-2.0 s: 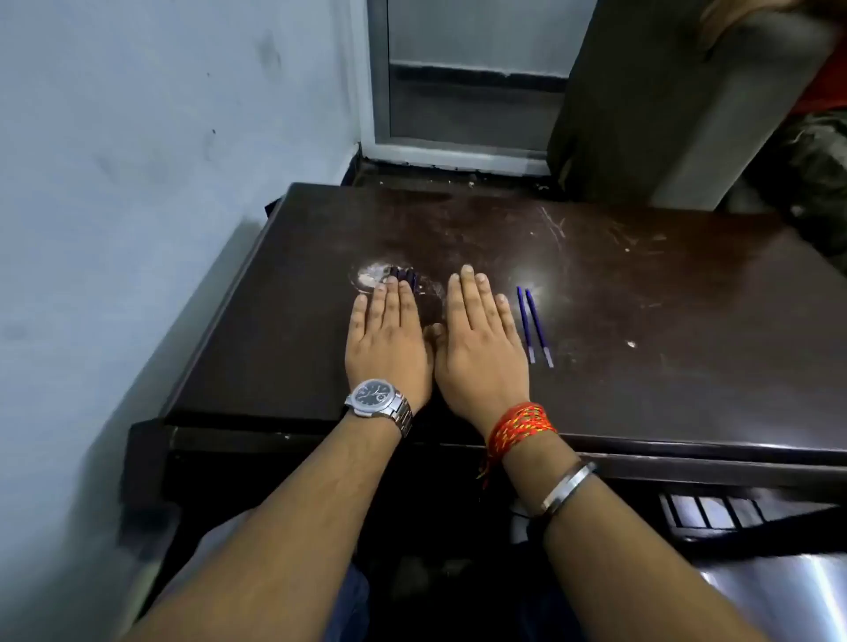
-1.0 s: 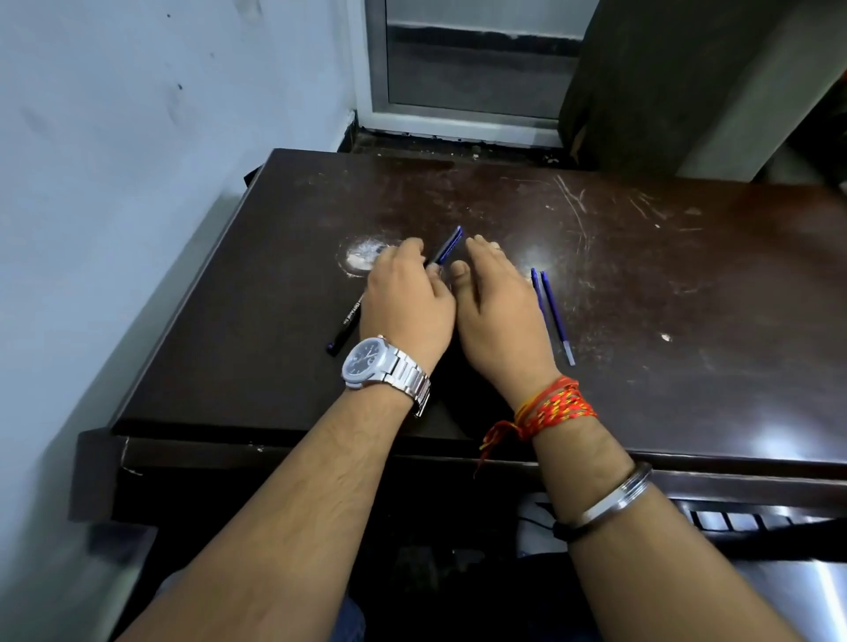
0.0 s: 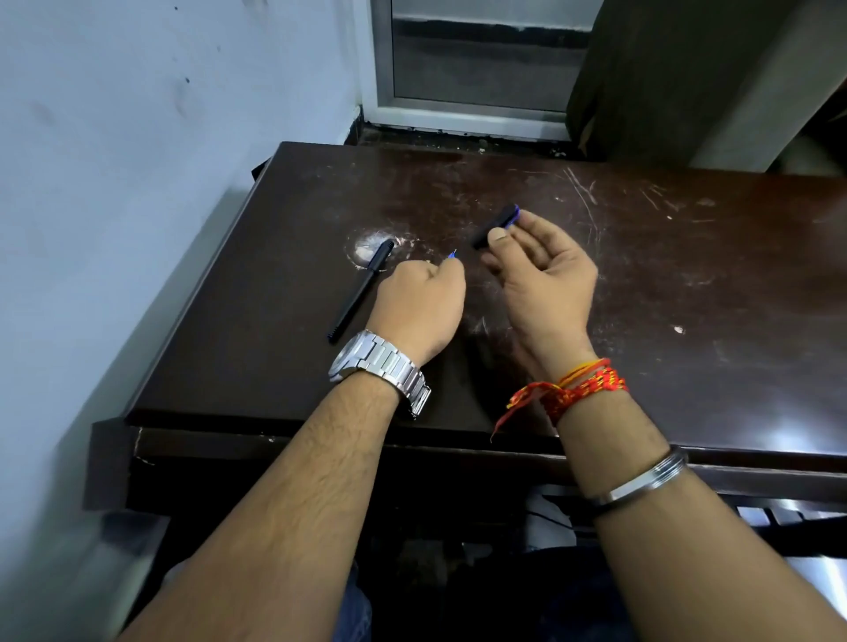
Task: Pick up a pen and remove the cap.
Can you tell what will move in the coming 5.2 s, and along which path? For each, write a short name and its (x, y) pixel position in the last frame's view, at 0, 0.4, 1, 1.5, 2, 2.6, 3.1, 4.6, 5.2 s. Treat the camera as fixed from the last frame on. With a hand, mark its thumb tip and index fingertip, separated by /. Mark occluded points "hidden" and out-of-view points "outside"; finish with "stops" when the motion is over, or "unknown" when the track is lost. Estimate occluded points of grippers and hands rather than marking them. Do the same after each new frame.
black pen with blue accents: (447, 262) (425, 273) (459, 278) (462, 291) (467, 280) (468, 287) (457, 307) (465, 297) (464, 299)
black pen cap with blue clip: (496, 226) (468, 292) hidden hidden hidden hidden hidden (484, 312) (484, 312)
black and blue pen tip section: (453, 254) (425, 257) (471, 246) (466, 248) (473, 239) (477, 243) (467, 245) (477, 254) (479, 248)
left hand: (449, 263)/(450, 305) (432, 278)/(422, 299) (466, 284)/(458, 287) (456, 290)/(454, 300) (474, 281)/(462, 290) (469, 293)/(455, 310) (471, 281)/(451, 304) (477, 288)/(458, 308) (470, 282)/(454, 305)
right hand: (495, 237)/(506, 218) (469, 295)/(474, 301) (452, 250)/(467, 258) (455, 259)/(454, 259) (460, 245)/(462, 255) (470, 247)/(457, 267) (462, 256)/(458, 262) (485, 247)/(491, 239) (463, 254)/(493, 244)

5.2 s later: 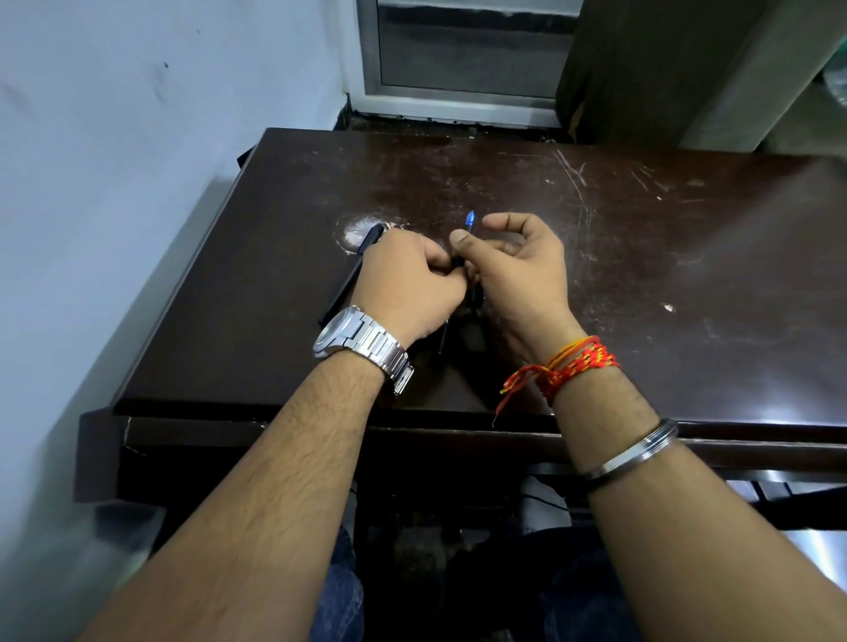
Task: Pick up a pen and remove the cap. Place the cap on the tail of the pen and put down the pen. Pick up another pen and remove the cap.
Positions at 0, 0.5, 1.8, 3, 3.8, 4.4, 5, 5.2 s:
black pen with blue accents: (455, 281) (452, 277) (399, 247) hidden (400, 245) (473, 262) (473, 269) (464, 259)
black and blue pen tip section: (468, 225) (542, 196) (503, 286) stops
blue ink refill: hidden (469, 248) (511, 231) (398, 267) (399, 258) (400, 250) stops
blue ink refill: hidden hidden hidden hidden (537, 265) (525, 198) (518, 192) (494, 196)
left hand: (460, 264)/(445, 287) (459, 277)/(444, 292) (423, 244)/(417, 278) (397, 290)/(378, 284) (408, 234)/(415, 278) (473, 280)/(499, 279) (479, 285)/(500, 280) (477, 276)/(494, 281)
right hand: (453, 236)/(483, 225) (537, 197)/(562, 196) (523, 203)/(514, 223) (500, 265)/(506, 277) (545, 281)/(551, 274) (530, 208)/(507, 201) (511, 207)/(500, 201) (472, 232)/(475, 244)

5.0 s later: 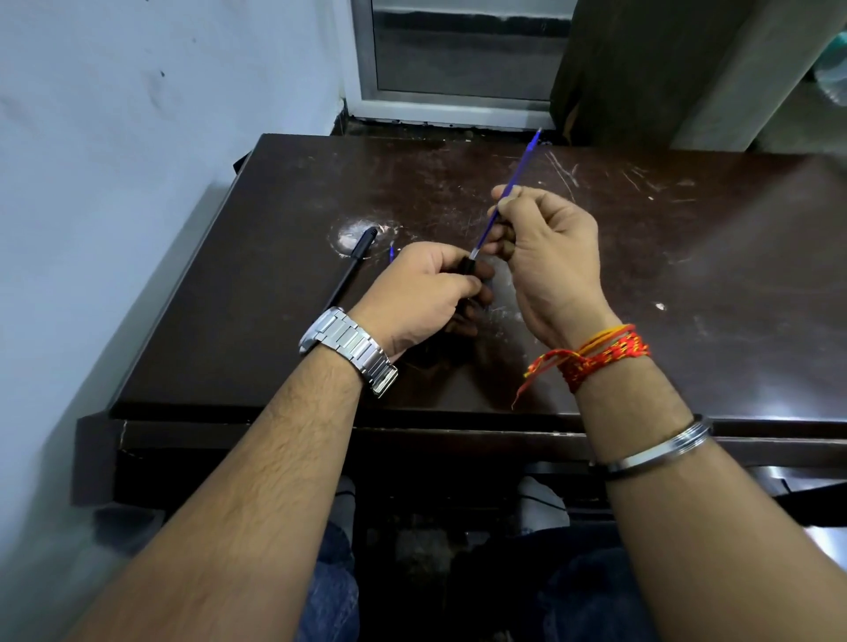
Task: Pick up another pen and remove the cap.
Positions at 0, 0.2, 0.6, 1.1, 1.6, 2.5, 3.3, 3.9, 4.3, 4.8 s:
black pen with blue accents: (464, 270) (455, 261) (423, 234) (444, 246) (461, 260) (454, 257) (455, 259) (457, 265) stops
black and blue pen tip section: (486, 286) (486, 286) (487, 293) (497, 198) (500, 185) (473, 209) (476, 214) stops
blue ink refill: (507, 193) (483, 198) (430, 198) (456, 219) (471, 233) hidden hidden hidden hidden hidden
left hand: (470, 286)/(491, 281) (468, 278)/(485, 282) (441, 236)/(444, 208) (452, 243)/(463, 258) (467, 256)/(474, 270) (455, 285)/(476, 246) (458, 280)/(474, 246) (475, 288)/(475, 257) (475, 261)/(460, 245) (470, 278)/(456, 237)
right hand: (501, 208)/(490, 202) (463, 234)/(466, 245) (487, 268)/(497, 286) (499, 220)/(487, 216) (488, 197)/(487, 194) (464, 227)/(463, 230) (461, 225)/(484, 211) (454, 228)/(461, 221) stops

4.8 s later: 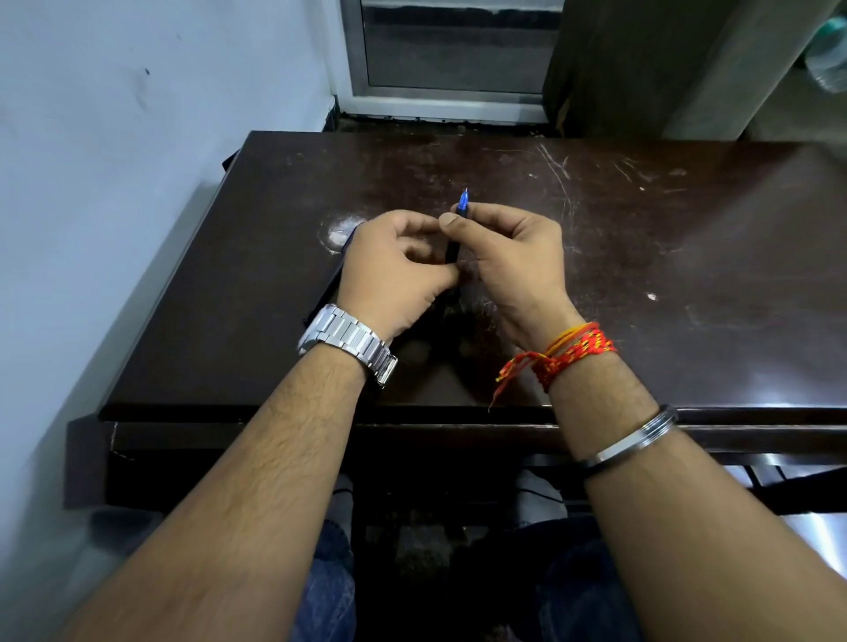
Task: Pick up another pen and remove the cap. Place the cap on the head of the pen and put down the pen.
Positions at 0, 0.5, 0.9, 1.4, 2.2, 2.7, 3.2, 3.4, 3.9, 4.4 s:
black pen with blue accents: (451, 255) (452, 273) (443, 260) (435, 286) (446, 286) (450, 273) (449, 272) (449, 272) (444, 271) (501, 284)
black pen cap with blue clip: hidden hidden hidden (469, 241) (451, 225) (464, 215) (466, 212) (467, 212) (459, 218) (501, 233)
black and blue pen tip section: (462, 208) (457, 208) (450, 208) (439, 232) hidden hidden hidden hidden hidden hidden
left hand: (460, 272)/(445, 231) (463, 253)/(456, 250) (460, 264)/(448, 255) (454, 280)/(449, 278) (466, 274)/(463, 272) (480, 276)/(445, 259) (470, 269)/(449, 279) (463, 262)/(453, 281) (453, 264)/(445, 286) (423, 236)/(416, 264)
right hand: (444, 221)/(444, 215) (439, 223)/(439, 220) (445, 208)/(442, 227) (472, 245)/(472, 243) (460, 232)/(462, 175) (457, 216)/(457, 183) (457, 217)/(461, 183) (458, 218)/(462, 185) (451, 226)/(462, 189) (492, 251)/(499, 262)

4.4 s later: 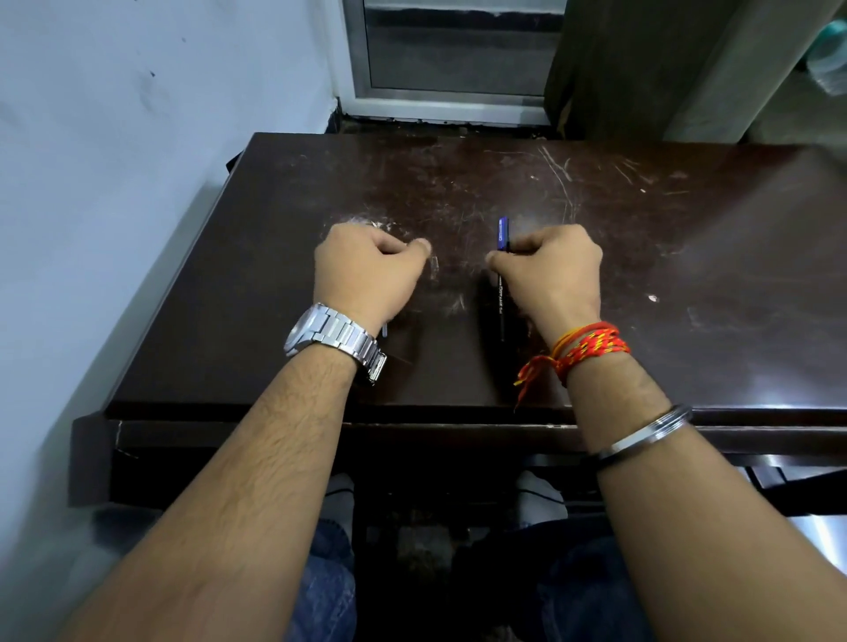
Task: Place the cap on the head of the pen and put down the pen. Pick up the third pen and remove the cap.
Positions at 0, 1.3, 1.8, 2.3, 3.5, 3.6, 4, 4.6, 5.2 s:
black pen with blue accents: (503, 285) hidden hidden hidden (509, 249) stops
black pen with blue accents: hidden (387, 225) (447, 223) (453, 232) (420, 237) (420, 238) (412, 251) (415, 251) (395, 256)
black pen cap with blue clip: hidden (397, 212) (468, 191) (489, 188) (456, 246) (454, 247) (449, 262) (453, 262) hidden
black and blue pen tip section: hidden hidden hidden hidden (414, 185) (414, 185) (399, 200) (407, 197) (375, 194)
left hand: (426, 236)/(419, 264) (373, 250)/(378, 255) (453, 215)/(453, 247) (470, 217)/(473, 248) (401, 190)/(428, 185) (405, 195)/(427, 183) (432, 203)/(397, 205) (432, 206)/(410, 208) (398, 214)/(402, 204)
right hand: (494, 252)/(501, 263) (455, 226)/(457, 248) (473, 204)/(454, 218) (475, 192)/(461, 217) (417, 261)/(434, 247) (416, 263)/(417, 234) (407, 283)/(434, 274) (408, 283)/(427, 271) (444, 253)/(445, 272)

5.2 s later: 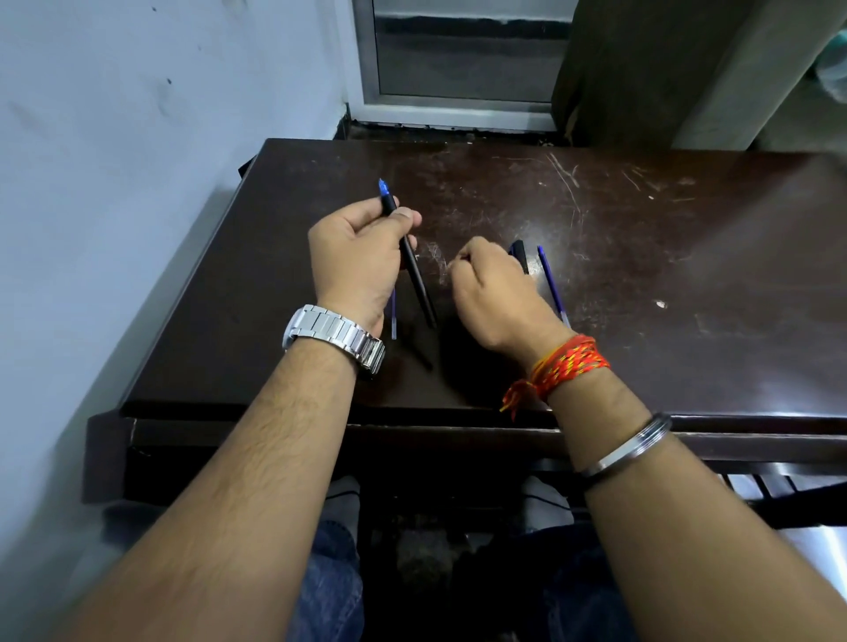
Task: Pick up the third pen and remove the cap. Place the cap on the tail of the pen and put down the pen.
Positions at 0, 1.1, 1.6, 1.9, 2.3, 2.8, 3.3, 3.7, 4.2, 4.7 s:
black pen with blue accents: (410, 261) (432, 258) (437, 265) (456, 274) (456, 278) (451, 298) (428, 300) (435, 305) (439, 315) (421, 321)
black and blue pen tip section: (386, 200) (423, 206) (437, 199) (466, 215) (468, 218) (480, 203) (482, 252) (476, 279) (480, 292) (480, 292)
blue ink refill: hidden hidden hidden hidden hidden (465, 247) (431, 230) (437, 234) (479, 226) (466, 243)
left hand: (408, 219)/(412, 210) (446, 230)/(428, 217) (448, 238)/(442, 229) (466, 265)/(465, 252) (470, 265)/(465, 259) (476, 270)/(467, 249) (439, 260)/(433, 252) (444, 265)/(438, 256) (465, 277)/(460, 275) (464, 253)/(467, 255)
right hand: (453, 258)/(454, 277) (429, 269)/(416, 272) (457, 241)/(443, 266) (444, 229)/(454, 245) (448, 228)/(461, 217) (475, 210)/(487, 197) (480, 255)/(483, 253) (483, 271)/(489, 283) (479, 210)/(473, 228) (475, 212)/(467, 225)

